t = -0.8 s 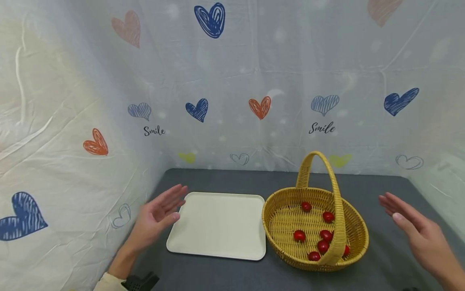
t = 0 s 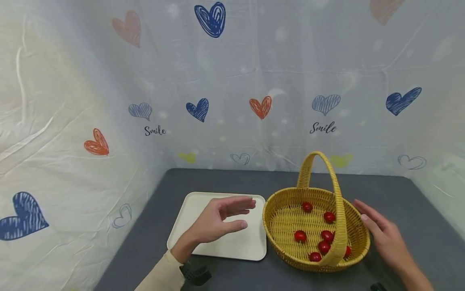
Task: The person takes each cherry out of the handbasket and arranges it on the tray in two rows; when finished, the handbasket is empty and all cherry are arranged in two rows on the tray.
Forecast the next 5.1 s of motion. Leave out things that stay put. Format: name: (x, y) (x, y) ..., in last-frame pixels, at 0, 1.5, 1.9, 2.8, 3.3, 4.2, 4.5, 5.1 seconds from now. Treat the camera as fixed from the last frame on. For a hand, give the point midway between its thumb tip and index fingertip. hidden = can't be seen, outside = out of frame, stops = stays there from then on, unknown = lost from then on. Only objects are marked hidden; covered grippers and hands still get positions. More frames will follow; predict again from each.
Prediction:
red cherry: (300, 236) (302, 237) (309, 232) (248, 208) (223, 205) (250, 199) (257, 201) (261, 203)
left hand: (248, 212) (305, 238) (311, 233) (249, 210) (223, 207) (251, 200) (258, 202) (260, 202)

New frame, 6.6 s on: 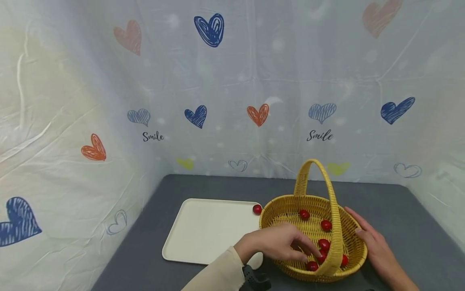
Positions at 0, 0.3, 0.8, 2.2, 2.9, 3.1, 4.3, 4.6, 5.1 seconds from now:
red cherry: (312, 266) (313, 266) (312, 258) (259, 224) (219, 213) (223, 210) (239, 206) stops
left hand: (313, 260) (314, 268) (312, 259) (261, 226) (220, 215) (223, 211) (240, 205) (236, 205) (240, 201)

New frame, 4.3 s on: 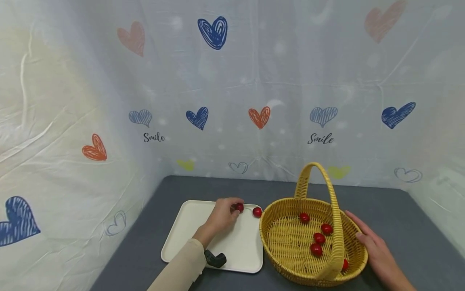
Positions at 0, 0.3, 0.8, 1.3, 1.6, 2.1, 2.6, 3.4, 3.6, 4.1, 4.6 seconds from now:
red cherry: (316, 250) (316, 250) (316, 250) (316, 250) (316, 250) (316, 251) (316, 251) (320, 243) (319, 238) (296, 232) (242, 214)
left hand: (240, 207) (237, 207) (241, 203) (280, 220) (306, 228) (325, 246) (319, 258) (323, 245) (322, 239) (297, 232) (244, 214)

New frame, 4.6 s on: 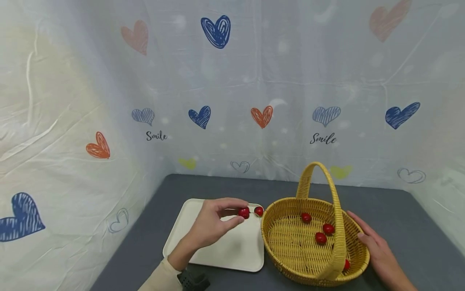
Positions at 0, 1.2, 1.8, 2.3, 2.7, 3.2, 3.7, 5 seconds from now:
red cherry: (244, 213) (218, 203) (219, 205) stops
left hand: (245, 213) (218, 205) (219, 204) (218, 206) (230, 204) (286, 227) (329, 246) (333, 264)

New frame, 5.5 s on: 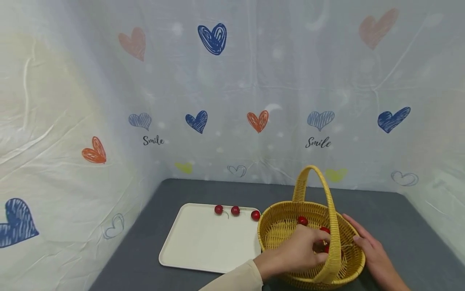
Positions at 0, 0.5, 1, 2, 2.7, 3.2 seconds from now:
red cherry: (326, 248) (289, 238) (218, 221) (195, 207) (199, 207) hidden
left hand: (334, 253) (292, 239) (220, 223) (195, 208) (197, 206) (218, 203)

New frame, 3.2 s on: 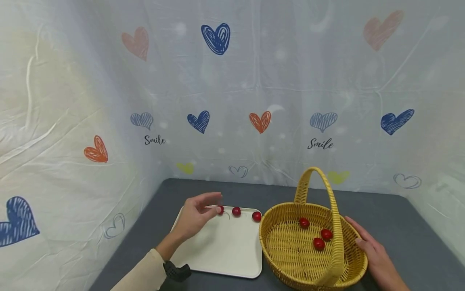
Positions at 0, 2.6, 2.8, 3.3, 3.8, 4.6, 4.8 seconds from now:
red cherry: hidden hidden (323, 246) (289, 245) (242, 240) (243, 249) (244, 249)

